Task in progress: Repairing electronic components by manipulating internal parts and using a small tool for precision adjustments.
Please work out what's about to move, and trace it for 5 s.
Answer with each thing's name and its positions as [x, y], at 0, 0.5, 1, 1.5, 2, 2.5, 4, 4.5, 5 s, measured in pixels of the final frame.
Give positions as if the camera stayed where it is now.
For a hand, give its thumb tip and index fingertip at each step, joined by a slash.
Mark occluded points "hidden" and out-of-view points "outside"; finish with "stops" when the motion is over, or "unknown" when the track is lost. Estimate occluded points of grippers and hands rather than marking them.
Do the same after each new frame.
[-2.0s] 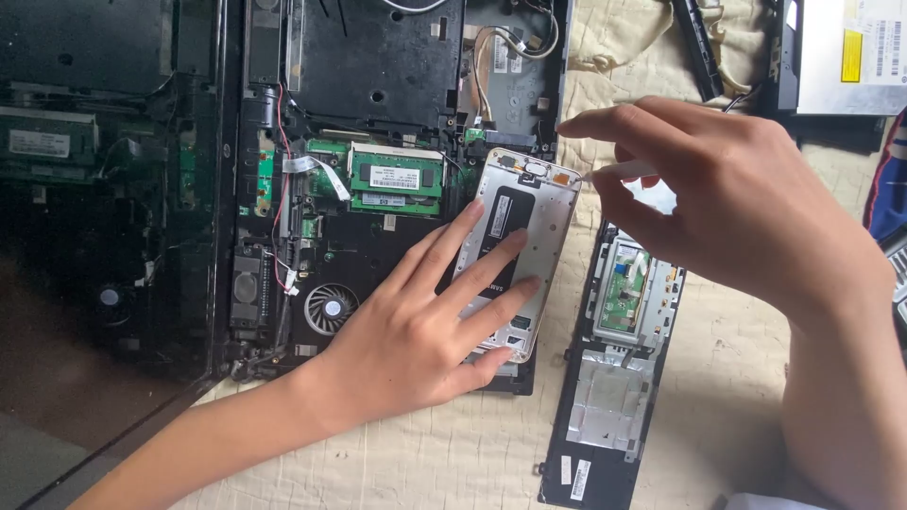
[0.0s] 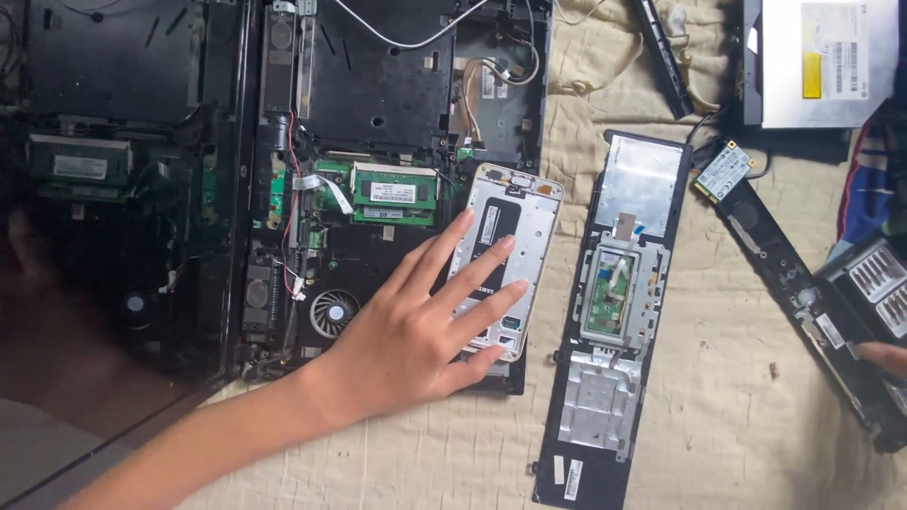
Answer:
silver precision screwdriver: hidden outside [893, 179] [696, 137] [654, 154] [619, 167] [608, 165] stops
black screwdriver bit case: [872, 288] [896, 303] [848, 229] [681, 184] [758, 148] stops

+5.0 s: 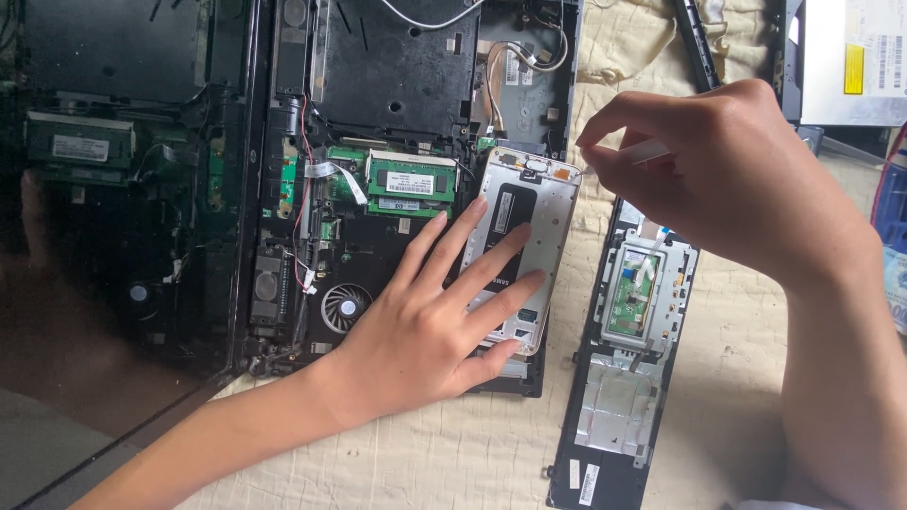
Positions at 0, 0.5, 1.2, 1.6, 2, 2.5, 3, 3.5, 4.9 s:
silver precision screwdriver: [641, 152] [638, 149] [629, 151] [631, 151] [632, 152] [786, 125] [738, 133] [733, 133] [613, 144]
right hand: [599, 155]/[593, 161] [588, 150]/[592, 153] [596, 170]/[581, 138] [594, 165]/[583, 140] [592, 167]/[586, 142] [721, 131]/[713, 98] [693, 138]/[692, 123] [698, 125]/[697, 126] [572, 126]/[568, 134]

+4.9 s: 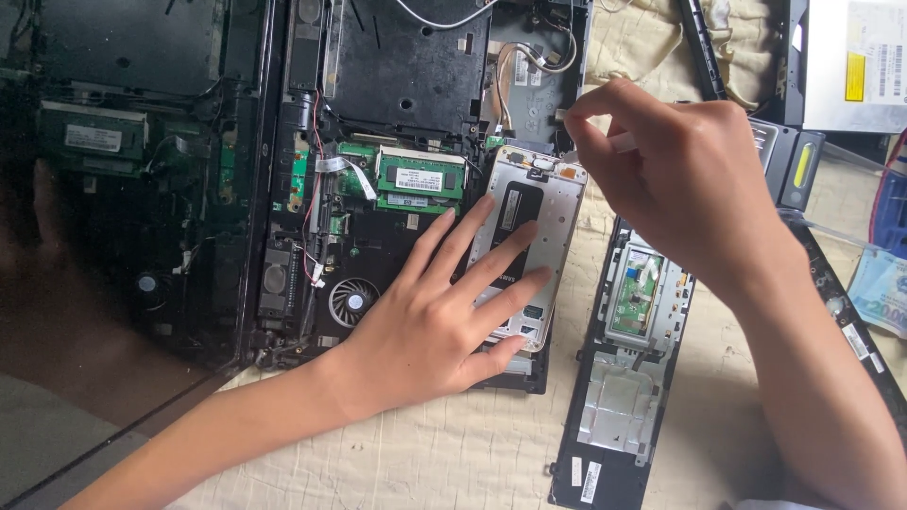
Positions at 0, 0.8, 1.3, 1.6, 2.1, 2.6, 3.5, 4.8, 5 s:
silver precision screwdriver: [621, 143] [582, 148] [578, 141] [583, 140] [585, 149] [602, 153] [606, 149] [596, 155] [617, 147]
right hand: [581, 126]/[576, 133] [567, 137]/[544, 87] [533, 117]/[550, 101] [561, 131]/[552, 115] [537, 126]/[567, 130] [582, 153]/[570, 129] [566, 145]/[570, 125] [587, 160]/[553, 123] [578, 135]/[571, 142]

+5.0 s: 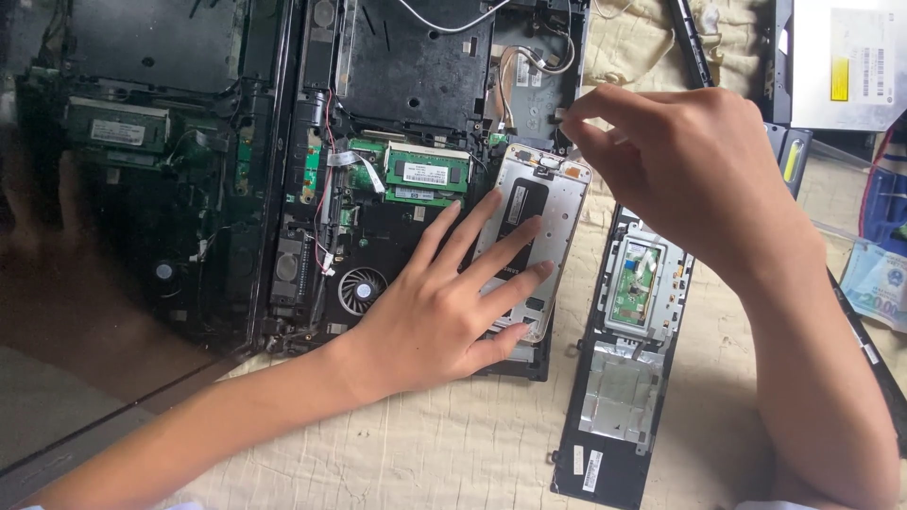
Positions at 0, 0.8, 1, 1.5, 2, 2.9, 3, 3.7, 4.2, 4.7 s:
silver precision screwdriver: [612, 139] [605, 152] [618, 149] [762, 133] [750, 137] [765, 141] [768, 138] [732, 132] [620, 192] [628, 179]
right hand: [576, 128]/[569, 135] [581, 153]/[563, 136] [599, 147]/[591, 136] [729, 129]/[739, 138] [714, 139]/[730, 149] [723, 143]/[748, 158] [729, 141]/[750, 155] [695, 125]/[700, 123] [595, 202]/[604, 206] [603, 180]/[620, 194]

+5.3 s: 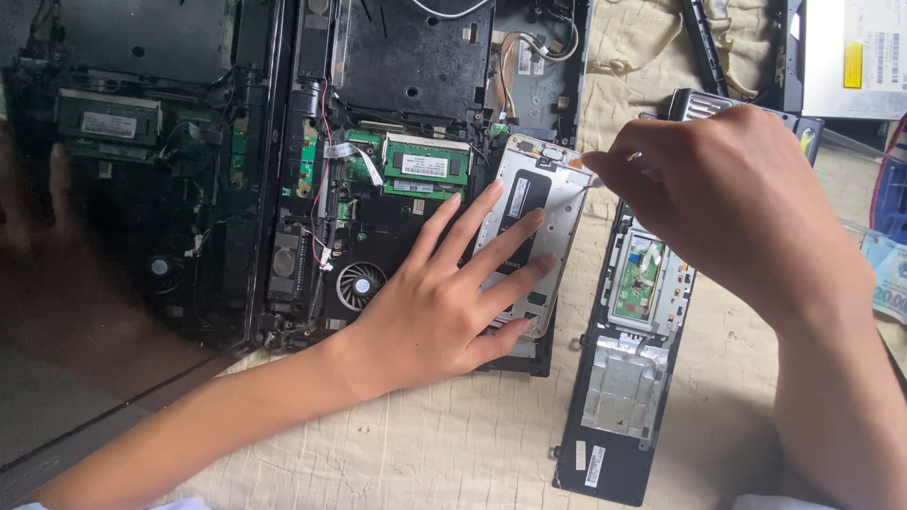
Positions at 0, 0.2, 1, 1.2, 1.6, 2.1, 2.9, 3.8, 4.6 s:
silver precision screwdriver: [631, 162] [634, 162] [628, 167] [624, 171] [612, 178] stops
right hand: [593, 160]/[658, 200] [592, 163]/[643, 192] [593, 164]/[639, 198] [592, 179]/[600, 153] [601, 188]/[601, 172] [591, 176]/[579, 141] [599, 174]/[592, 155] [602, 185]/[587, 162] [592, 189]/[568, 127]

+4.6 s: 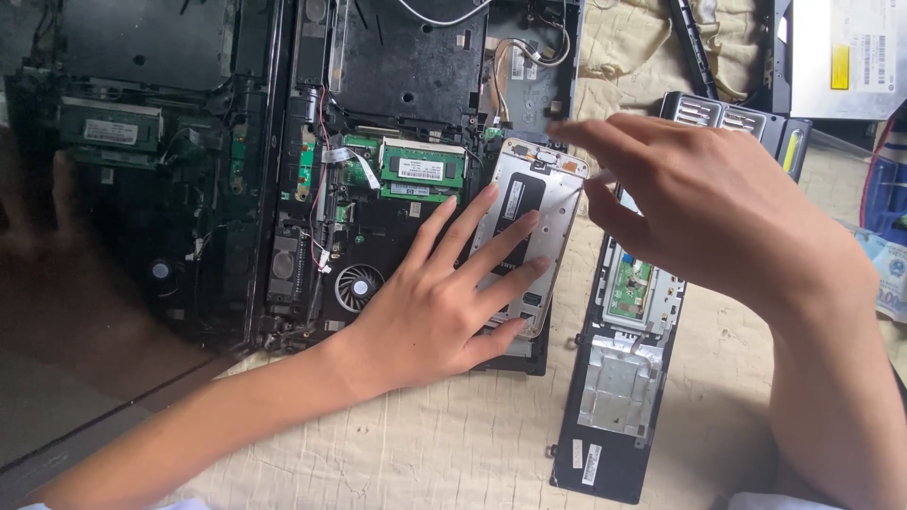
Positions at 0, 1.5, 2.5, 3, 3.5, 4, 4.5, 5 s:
silver precision screwdriver: [605, 177] [641, 164] [768, 132] [777, 134] [770, 132] [766, 121] [780, 117] [709, 138]
right hand: [583, 189]/[559, 129] [624, 179]/[611, 147] [720, 142]/[749, 152] [735, 142]/[755, 157] [737, 138]/[756, 151] [719, 132]/[739, 146] [755, 116]/[757, 140] [675, 148]/[676, 152]

